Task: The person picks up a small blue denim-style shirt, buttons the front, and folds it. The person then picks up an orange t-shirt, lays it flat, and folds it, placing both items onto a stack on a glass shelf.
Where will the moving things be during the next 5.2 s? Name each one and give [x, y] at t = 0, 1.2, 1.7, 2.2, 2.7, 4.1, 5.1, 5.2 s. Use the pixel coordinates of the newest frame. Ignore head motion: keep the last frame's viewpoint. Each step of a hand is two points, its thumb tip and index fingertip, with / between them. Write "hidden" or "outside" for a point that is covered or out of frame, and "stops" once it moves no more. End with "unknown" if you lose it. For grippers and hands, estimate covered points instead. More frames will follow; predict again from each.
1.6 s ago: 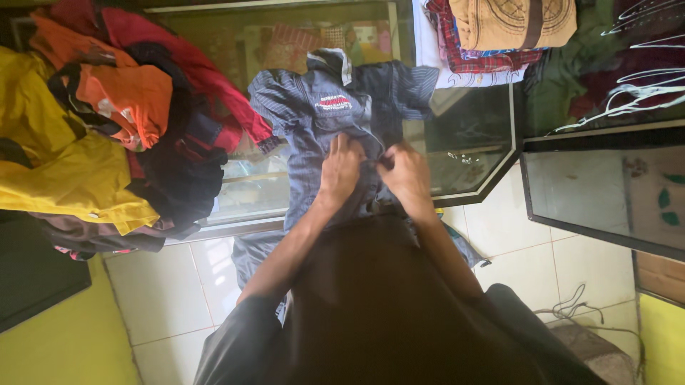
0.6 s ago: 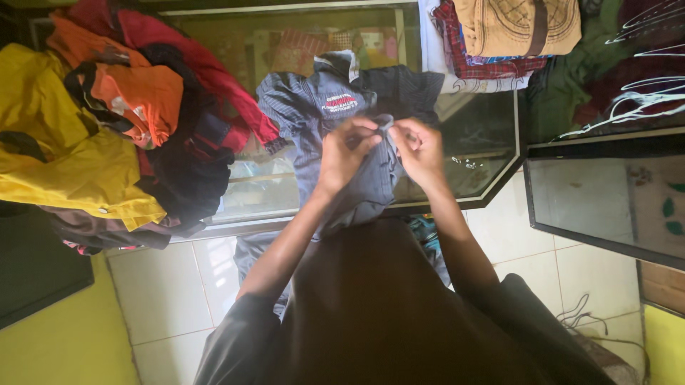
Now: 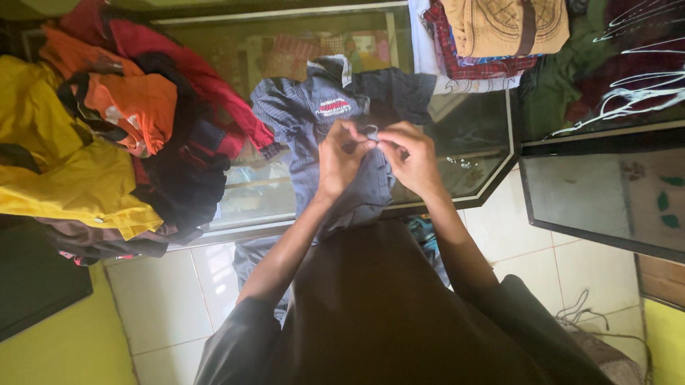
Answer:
left hand: [373, 142]/[356, 132] [368, 145]/[353, 135] [369, 145]/[360, 134] [363, 148]/[367, 123] [374, 157]/[366, 137] [369, 152]/[366, 149] [363, 150]/[363, 142] [363, 150]/[364, 143]
right hand: [380, 141]/[380, 132] [377, 144]/[375, 137] [375, 149]/[376, 139] [372, 151]/[375, 145] [378, 143]/[380, 136] [375, 147]/[376, 141] [372, 154]/[374, 144] [373, 153]/[375, 143]

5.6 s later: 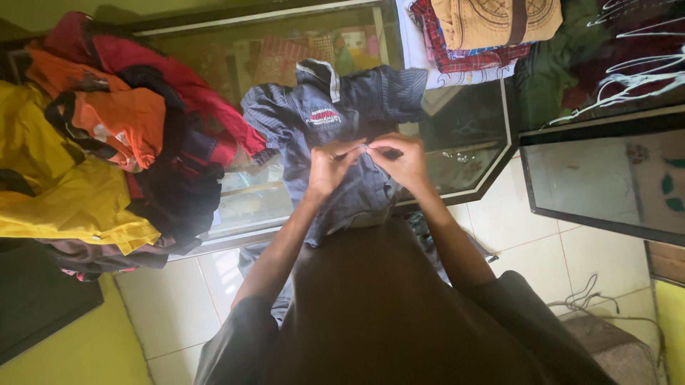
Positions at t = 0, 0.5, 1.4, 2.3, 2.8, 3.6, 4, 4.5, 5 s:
left hand: [362, 151]/[362, 139] [366, 150]/[364, 139] [336, 114]/[339, 98] [337, 123]/[335, 116] [371, 154]/[361, 142] [364, 143]/[361, 139] [360, 145]/[362, 143] [361, 146]/[357, 130] [366, 148]/[362, 140]
right hand: [371, 151]/[372, 143] [374, 150]/[375, 143] [382, 143]/[385, 137] [371, 141]/[378, 134] [380, 133]/[384, 130] [371, 137]/[375, 131] [367, 147]/[372, 138] [370, 151]/[375, 138] [374, 144]/[372, 132]

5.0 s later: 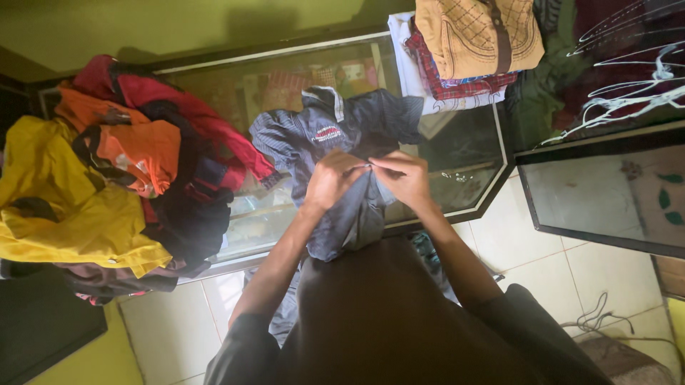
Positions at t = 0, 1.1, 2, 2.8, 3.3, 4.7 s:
small blue denim-style shirt: [342, 171] [341, 177] [339, 197] [339, 190] stops
left hand: [366, 170]/[363, 162] [304, 141]/[297, 123] [328, 165]/[314, 155] [336, 124]/[333, 117] [307, 121]/[300, 101] [295, 99]/[314, 93]
right hand: [374, 166]/[372, 155] [364, 118]/[370, 86] [360, 146]/[368, 128] [357, 110]/[358, 112] [351, 114]/[352, 118] [368, 108]/[353, 107]

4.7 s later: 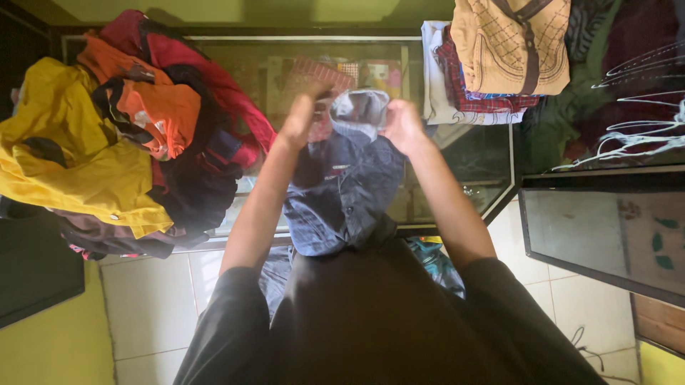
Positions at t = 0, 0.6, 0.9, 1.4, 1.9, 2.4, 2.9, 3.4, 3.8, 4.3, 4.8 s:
small blue denim-style shirt: [347, 182] [349, 184] [347, 182] [345, 160] [348, 161] [338, 144] [342, 159] [341, 170] [343, 178] [341, 171] [345, 177]
left hand: [320, 85]/[338, 82] [340, 107]/[347, 90] [357, 125]/[343, 113] [320, 98]/[303, 75] [251, 115]/[241, 108] [338, 204]/[328, 183] [299, 226]/[300, 219] [260, 250]/[261, 244] [320, 255]/[325, 238] [307, 239]/[313, 252] [334, 175]/[336, 152]
right hand: [388, 106]/[373, 103] [379, 100]/[373, 99] [381, 104]/[380, 99] [374, 65]/[386, 47] [405, 120]/[421, 107] [367, 167]/[379, 151] [392, 223]/[399, 217] [424, 217]/[426, 210] [399, 258]/[386, 253] [381, 257]/[383, 256] [413, 124]/[424, 98]

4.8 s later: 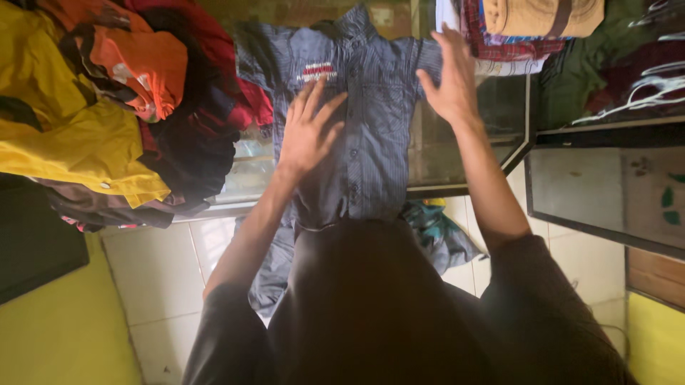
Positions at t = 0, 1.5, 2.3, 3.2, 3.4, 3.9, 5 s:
small blue denim-style shirt: [349, 126] [349, 129] [352, 121] [348, 89] [339, 87] [341, 93] [328, 119]
left hand: [337, 124]/[340, 98] [363, 69]/[391, 46] [256, 71]/[298, 35] [291, 143]/[272, 115] [309, 169]/[297, 147] [310, 147]/[310, 147] [278, 211]/[287, 190]
right hand: [425, 67]/[439, 33] [397, 115]/[382, 93] [447, 95]/[435, 80] outside [404, 14]/outside [353, 185]/[340, 160] [319, 110]/[313, 107]

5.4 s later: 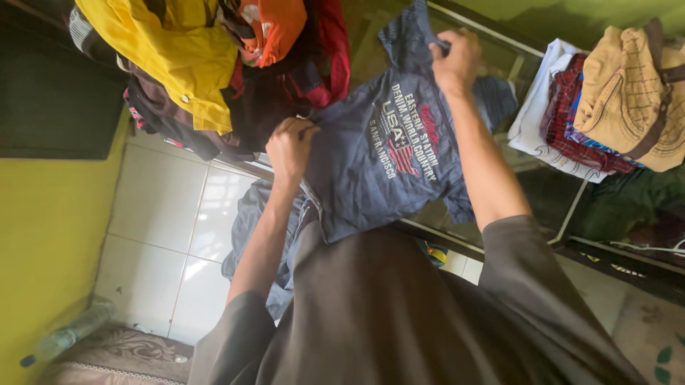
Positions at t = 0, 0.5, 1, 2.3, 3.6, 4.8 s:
small blue denim-style shirt: [387, 144] [388, 133] [401, 136] [408, 140] [408, 123] [395, 129]
left hand: [318, 129]/[311, 126] [351, 151]/[340, 131] [351, 155]/[352, 125] [314, 146]/[318, 128] [372, 137]/[371, 104] [444, 132]/[457, 118]
right hand: [431, 44]/[439, 37] [416, 51]/[417, 32] [448, 70]/[454, 42] [505, 84]/[506, 84] [432, 89]/[443, 58] [511, 130]/[548, 129]

